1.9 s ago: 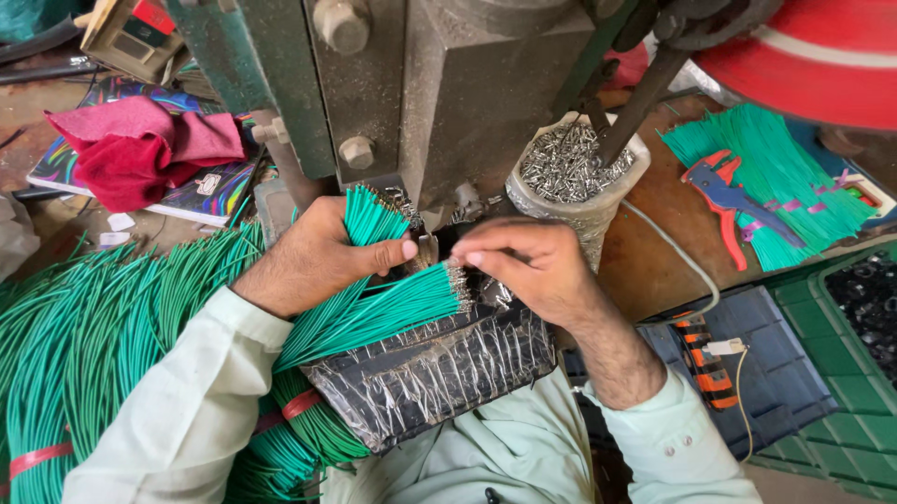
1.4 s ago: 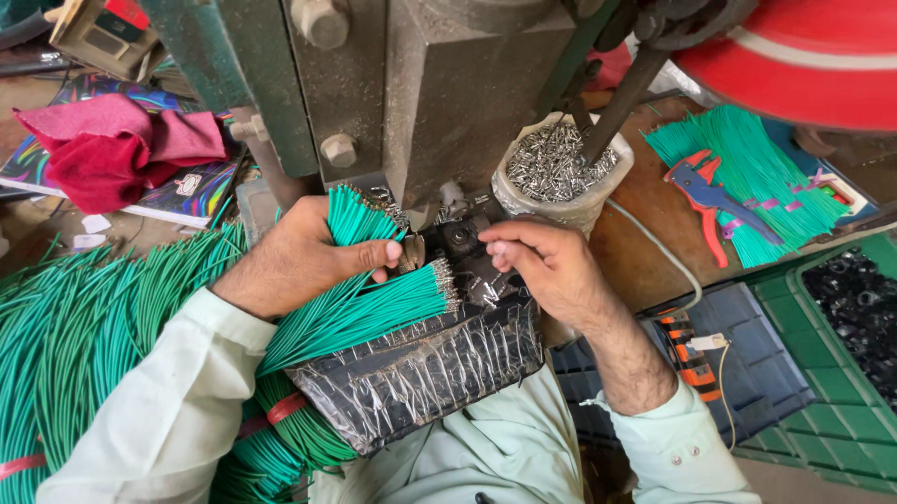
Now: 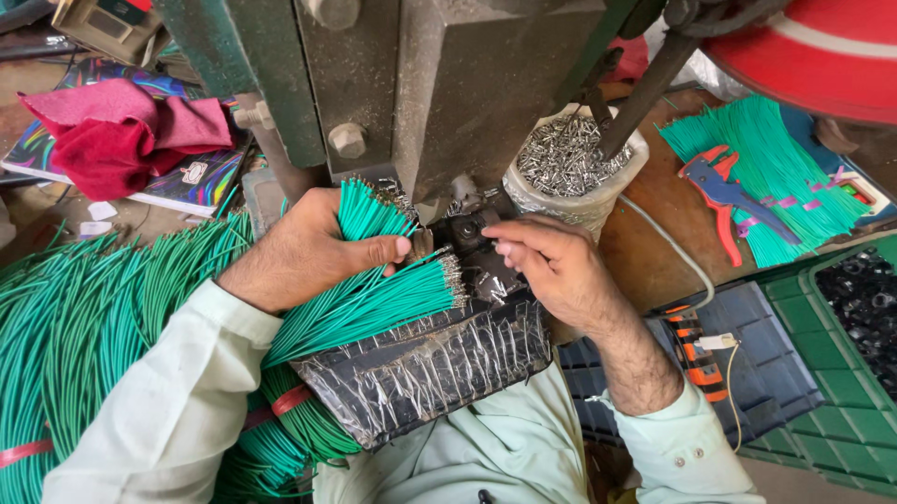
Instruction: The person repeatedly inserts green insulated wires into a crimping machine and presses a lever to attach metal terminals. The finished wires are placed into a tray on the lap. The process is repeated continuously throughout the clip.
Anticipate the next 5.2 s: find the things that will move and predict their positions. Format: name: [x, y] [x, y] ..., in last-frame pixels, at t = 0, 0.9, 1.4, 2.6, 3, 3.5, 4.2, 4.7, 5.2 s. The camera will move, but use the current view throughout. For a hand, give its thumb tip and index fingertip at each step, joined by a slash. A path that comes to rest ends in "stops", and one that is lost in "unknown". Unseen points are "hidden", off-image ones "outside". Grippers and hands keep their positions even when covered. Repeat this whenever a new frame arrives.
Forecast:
right hand: [506, 249]/[496, 238] [445, 233]/[443, 230] [485, 271]/[486, 261] [445, 232]/[442, 228] [505, 287]/[502, 274] [751, 196]/[775, 189] [446, 230]/[440, 225] [483, 265]/[474, 251] [519, 270]/[515, 258]

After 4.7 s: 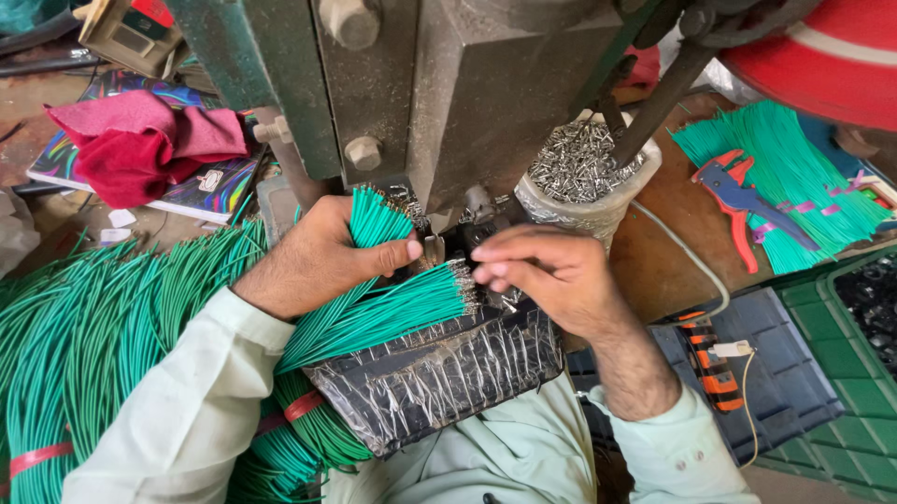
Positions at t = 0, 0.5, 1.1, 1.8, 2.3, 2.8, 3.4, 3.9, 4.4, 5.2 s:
right hand: [494, 272]/[484, 257] [529, 276]/[526, 264] [456, 238]/[448, 229] [505, 282]/[503, 266] [491, 250]/[481, 235] [454, 239]/[454, 235] [499, 282]/[495, 273] [463, 234]/[459, 231] [461, 250]/[454, 240] [462, 233]/[458, 229]

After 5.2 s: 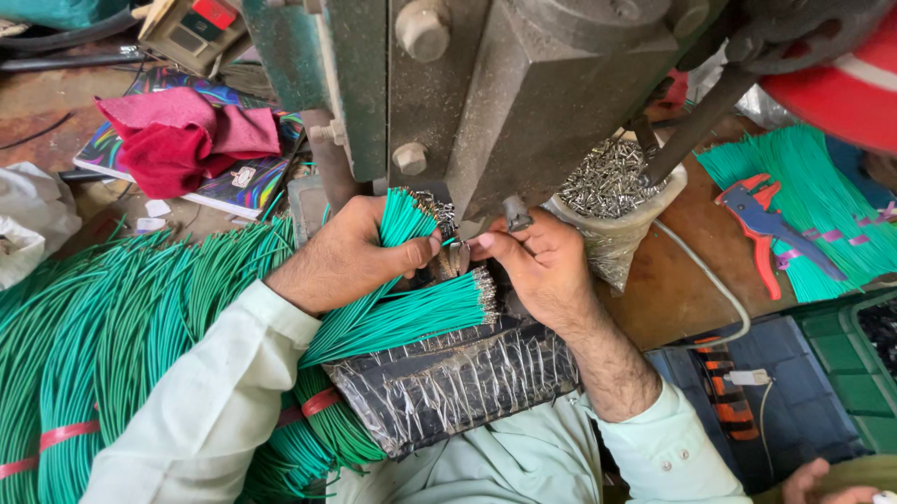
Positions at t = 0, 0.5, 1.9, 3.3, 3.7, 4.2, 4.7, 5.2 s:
left hand: [437, 251]/[436, 251] [436, 248]/[431, 256] [447, 270]/[440, 249] [436, 253]/[431, 265] [439, 257]/[443, 258] [438, 256]/[429, 269] [437, 253]/[425, 268] [436, 259]/[439, 255]
right hand: [486, 241]/[481, 236] [479, 244]/[475, 241] [588, 243]/[575, 234] [479, 246]/[473, 240] [523, 299]/[516, 284] [502, 247]/[490, 241] [478, 248]/[474, 240] [537, 275]/[533, 264]

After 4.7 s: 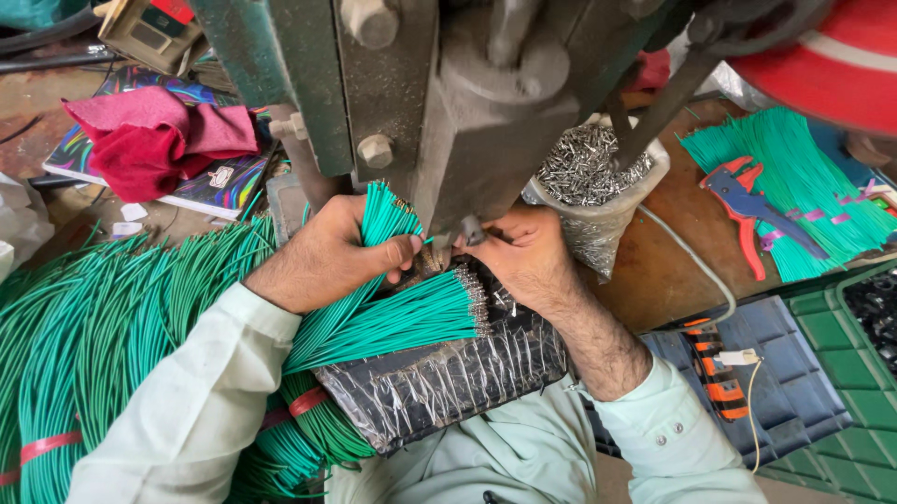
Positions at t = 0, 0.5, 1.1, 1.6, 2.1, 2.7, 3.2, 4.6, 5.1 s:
left hand: [417, 247]/[407, 262] [416, 253]/[421, 249] [414, 247]/[417, 248] [423, 258]/[417, 249] [420, 256]/[421, 256] [417, 246]/[408, 258] [421, 252]/[417, 253] stops
right hand: [460, 241]/[456, 233] [521, 266]/[516, 255] [460, 237]/[455, 230] [489, 270]/[480, 264] [523, 261]/[510, 237] [462, 238]/[460, 235] [510, 284]/[500, 274] [503, 291]/[505, 281] [467, 236]/[458, 227]

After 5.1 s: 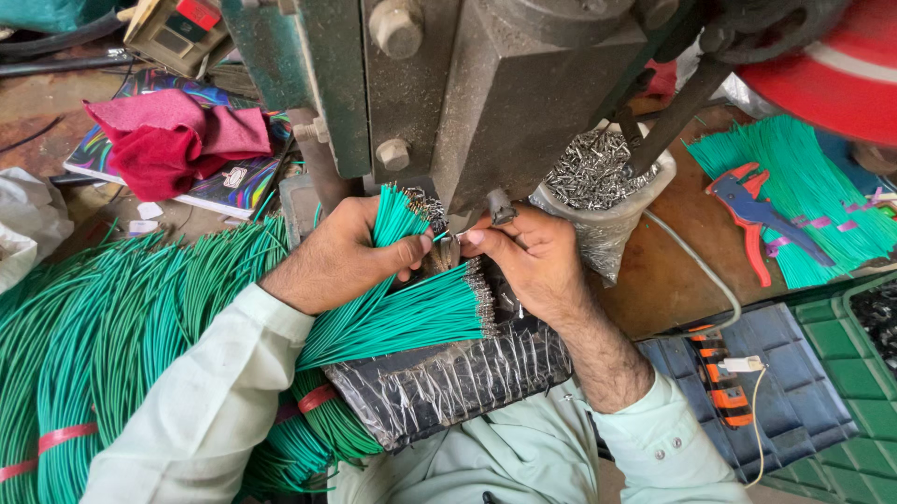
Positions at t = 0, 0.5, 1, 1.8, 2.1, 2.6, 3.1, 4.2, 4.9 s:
right hand: [475, 238]/[466, 229] [483, 255]/[472, 245] [535, 271]/[528, 249] [469, 241]/[466, 233] [493, 263]/[483, 253] [518, 243]/[510, 234] [467, 239]/[465, 234] [481, 238]/[478, 229] [505, 277]/[500, 266]

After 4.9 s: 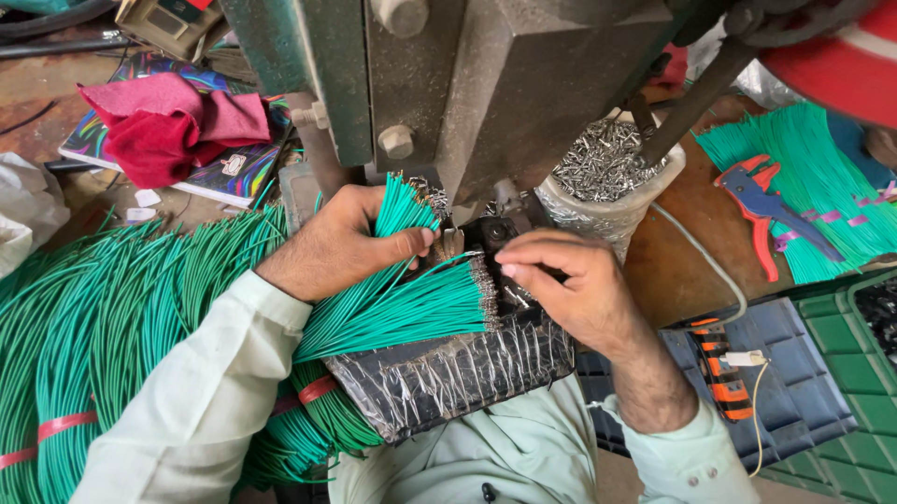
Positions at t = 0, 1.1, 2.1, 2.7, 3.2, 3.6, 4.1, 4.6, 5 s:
right hand: [509, 269]/[504, 257] [475, 239]/[469, 228] [472, 229]/[470, 228] [524, 298]/[525, 281] [486, 229]/[481, 225] [478, 227]/[470, 223] [553, 290]/[552, 271] [487, 230]/[481, 221] [477, 229]/[470, 227]

